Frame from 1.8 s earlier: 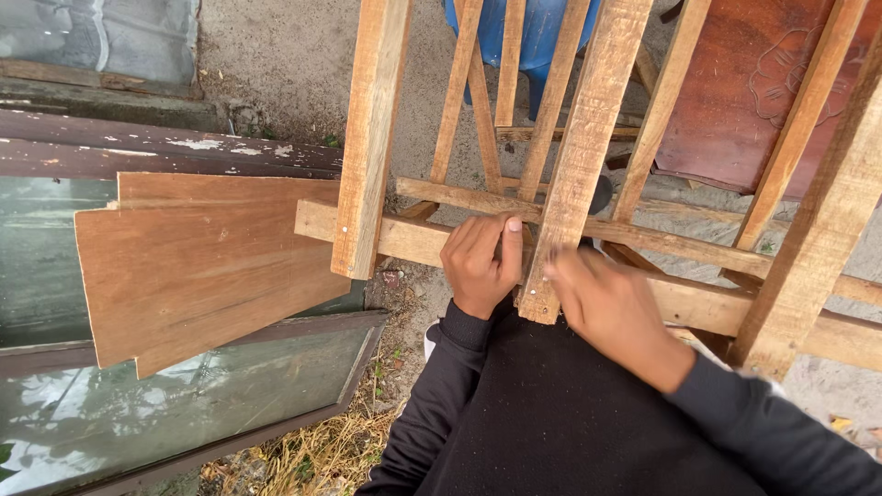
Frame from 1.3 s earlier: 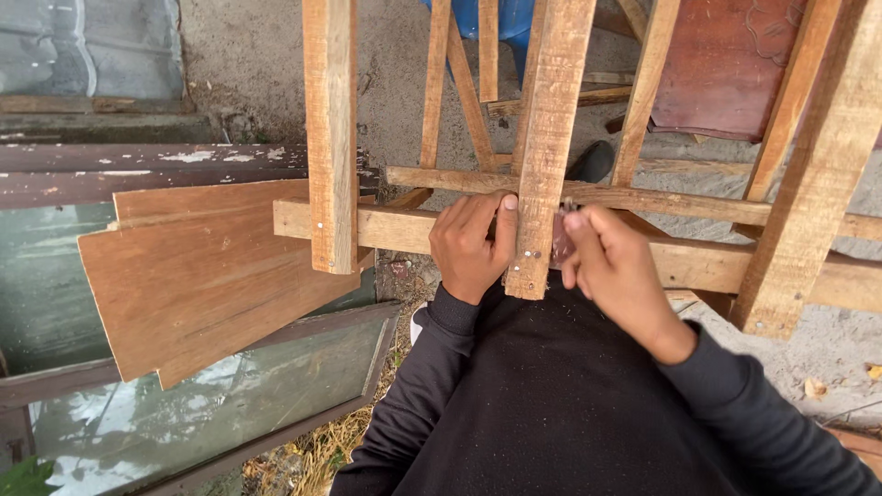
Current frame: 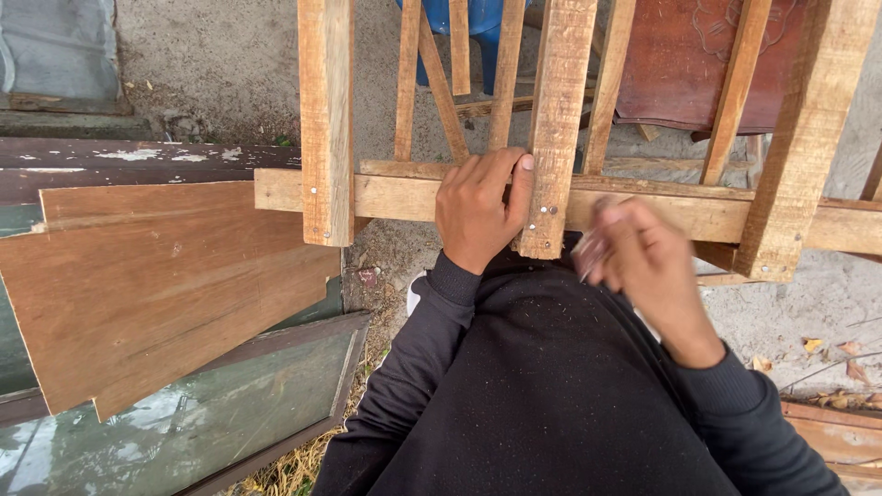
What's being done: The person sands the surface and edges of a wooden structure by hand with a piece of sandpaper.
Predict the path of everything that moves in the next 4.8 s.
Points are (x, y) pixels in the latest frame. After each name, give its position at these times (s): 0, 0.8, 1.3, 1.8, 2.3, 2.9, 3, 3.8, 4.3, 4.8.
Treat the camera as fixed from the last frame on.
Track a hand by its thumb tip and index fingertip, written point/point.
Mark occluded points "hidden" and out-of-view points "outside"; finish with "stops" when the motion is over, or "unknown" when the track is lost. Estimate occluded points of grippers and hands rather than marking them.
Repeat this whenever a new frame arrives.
folded piece of sandpaper: (590, 248) (586, 210) (664, 216) (764, 234) (792, 194) (765, 193) (810, 125) (817, 63) outside (849, 21)
left hand: (525, 159)/(522, 160) (586, 215)/(590, 195) (625, 200)/(613, 190) (677, 193)/(658, 203) (688, 186)/(672, 183) (719, 177)/(705, 181) (717, 174)/(705, 175) (722, 137)/(711, 150) (725, 133)/(714, 146) (728, 129)/(715, 145)
right hand: (612, 215)/(593, 231) (585, 230)/(586, 218) (685, 247)/(680, 234) (776, 253)/(757, 233) (793, 211)/(789, 205) (782, 204)/(774, 199) (820, 133)/(807, 123) (833, 58)/(831, 60) outside (865, 9)/outside

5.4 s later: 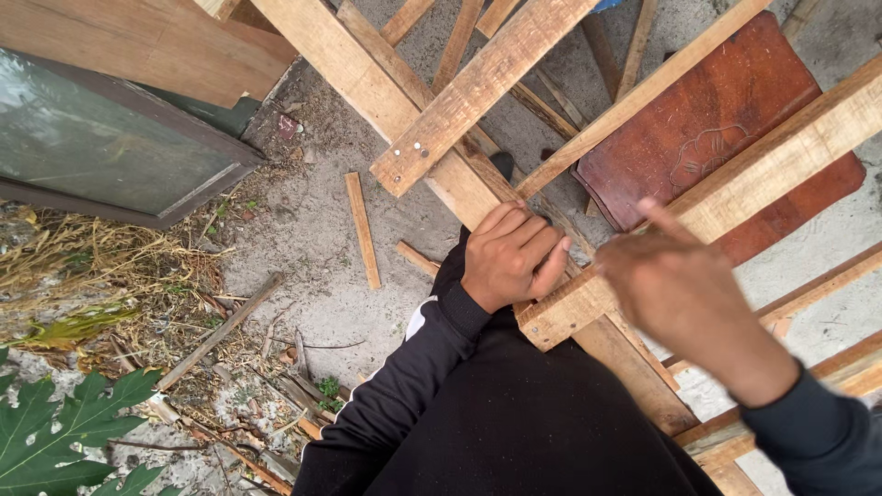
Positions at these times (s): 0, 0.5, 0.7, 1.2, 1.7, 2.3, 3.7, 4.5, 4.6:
folded piece of sandpaper: (601, 262) (566, 229) (560, 232) (544, 240) (505, 248) (613, 129) (561, 195) (623, 244) (578, 238)
left hand: (566, 234)/(556, 238) (505, 186)/(500, 182) (516, 187)/(507, 181) (493, 176)/(490, 176) (488, 166)/(484, 165) (494, 173)/(485, 172) (527, 188)/(531, 134) (533, 180)/(535, 128) (539, 183)/(542, 130)
right hand: (618, 247)/(610, 271) (566, 234)/(579, 243) (513, 303)/(520, 302) (535, 264)/(540, 257) (505, 259)/(516, 267) (603, 153)/(605, 162) (558, 200)/(567, 206) (618, 264)/(624, 247) (584, 260)/(587, 242)

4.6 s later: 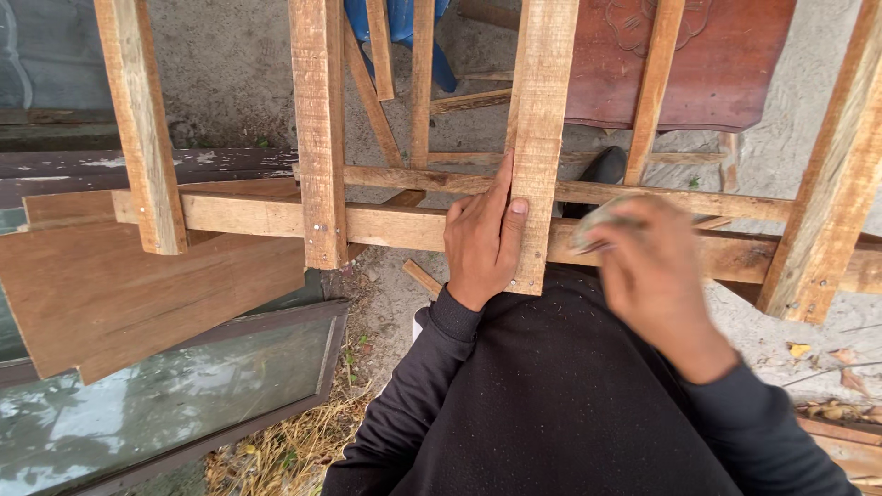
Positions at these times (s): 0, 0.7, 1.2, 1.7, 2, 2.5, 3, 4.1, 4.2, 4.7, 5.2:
folded piece of sandpaper: (595, 226) (665, 228) (614, 212) (594, 173) (595, 193) (790, 200) outside outside outside outside outside
left hand: (520, 200)/(505, 152) (529, 202)/(515, 152) (529, 206)/(509, 157) (550, 200)/(535, 150) (548, 172)/(539, 127) (770, 180)/(772, 138) (855, 179)/(814, 159) outside/(859, 126) outside outside outside
right hand: (611, 245)/(605, 227) (662, 235)/(667, 237) (609, 216)/(607, 214) (591, 177)/(588, 173) (589, 203)/(596, 202) (809, 234)/(785, 211) outside outside outside outside outside

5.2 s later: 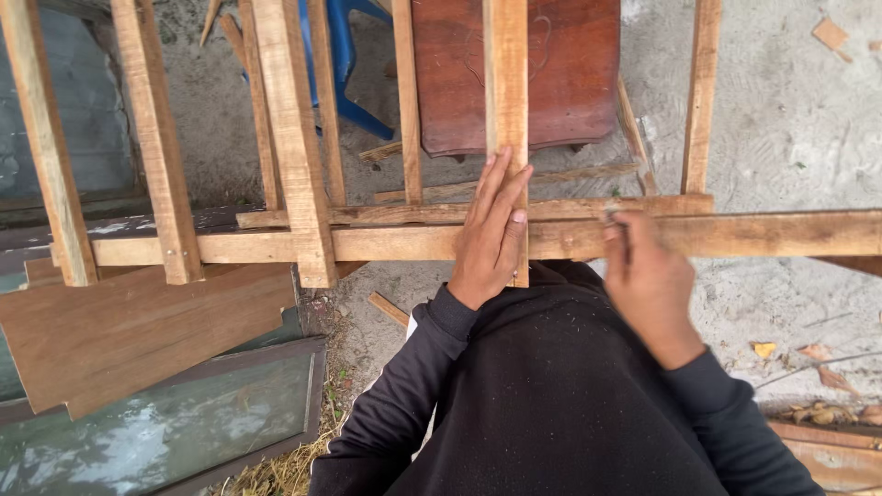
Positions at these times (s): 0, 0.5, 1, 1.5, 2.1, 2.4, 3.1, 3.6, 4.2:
folded piece of sandpaper: (613, 225) (494, 215) (456, 213) (468, 226) (487, 248) (463, 242) (427, 220) (400, 230) (402, 224)
left hand: (522, 209)/(529, 167) (431, 202)/(426, 199) (379, 194)/(386, 182) (382, 217)/(387, 197) (373, 204)/(384, 196) (367, 211)/(377, 206) (327, 197)/(335, 193) (318, 196)/(327, 195) (319, 192)/(330, 193)
right hand: (619, 224)/(622, 218) (497, 236)/(489, 220) (460, 228)/(458, 215) (460, 228)/(471, 224) (483, 242)/(489, 245) (456, 243)/(458, 244) (427, 215)/(424, 222) (418, 222)/(405, 223) (401, 215)/(396, 227)

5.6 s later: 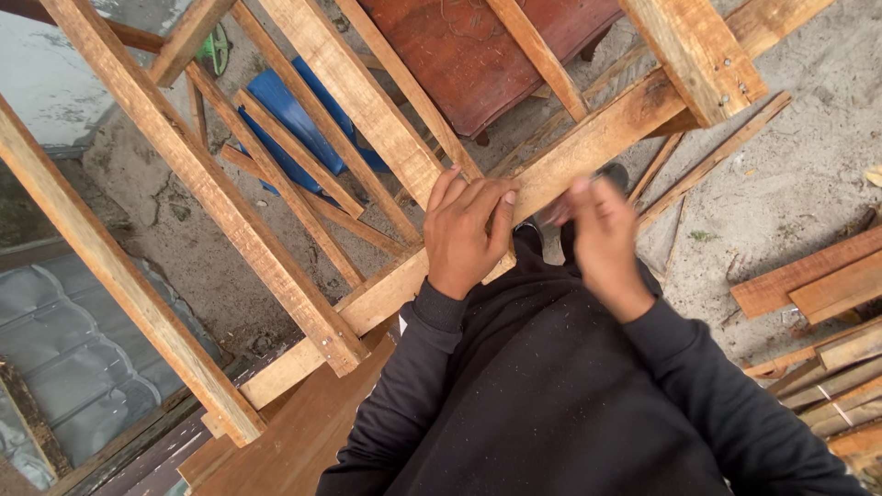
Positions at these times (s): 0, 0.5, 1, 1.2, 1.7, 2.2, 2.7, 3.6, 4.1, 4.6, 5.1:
folded piece of sandpaper: (565, 207) (560, 214) (542, 220) (526, 235) (555, 208) (603, 181) (625, 156) (642, 141) (759, 116) (778, 29) (800, 8)
left hand: (508, 190)/(513, 188) (512, 193)/(517, 190) (505, 192)/(511, 190) (509, 191)/(514, 187) (507, 190)/(512, 188) (509, 189)/(515, 189) (512, 191)/(518, 189) (527, 189)/(527, 187) (623, 123)/(623, 97) (753, 3)/outside outside
right hand: (578, 184)/(563, 205) (571, 197)/(555, 216) (545, 215)/(529, 220) (531, 229)/(518, 234) (549, 214)/(536, 222) (607, 185)/(599, 194) (630, 149)/(623, 165) (655, 127)/(639, 137) (769, 93)/(750, 116) outside/(780, 28) outside/(790, 4)

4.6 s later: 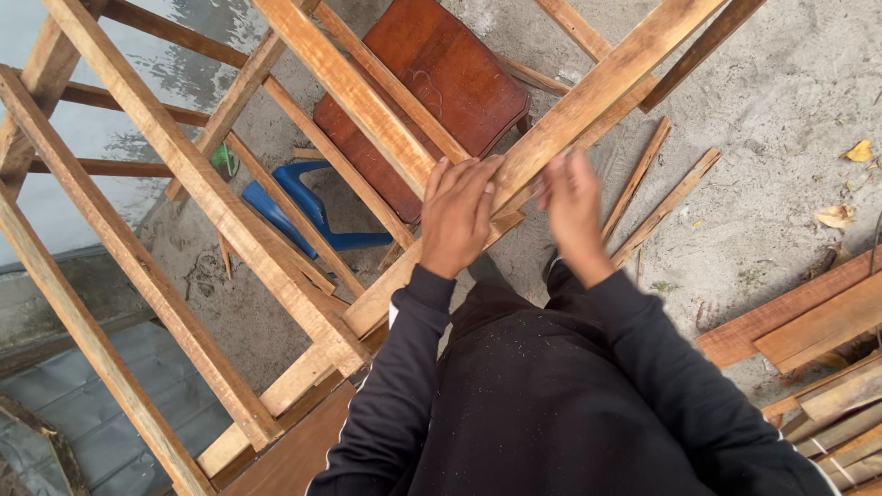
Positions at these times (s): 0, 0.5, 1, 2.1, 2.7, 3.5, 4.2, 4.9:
folded piece of sandpaper: (546, 182) (548, 172) (561, 135) (634, 81) (586, 123) (574, 132) (570, 133) (580, 130)
left hand: (490, 183)/(500, 157) (490, 173)/(505, 142) (488, 156)/(499, 133) (561, 145)/(575, 91) (561, 132)/(575, 76) (507, 132)/(507, 119) (505, 139)/(504, 122) (511, 141)/(511, 117)
right hand: (555, 159)/(550, 179) (560, 154)/(544, 168) (584, 107)/(569, 134) (653, 70)/(643, 76) (619, 93)/(599, 83) (605, 99)/(592, 108) (578, 117)/(567, 144) (595, 111)/(584, 122)

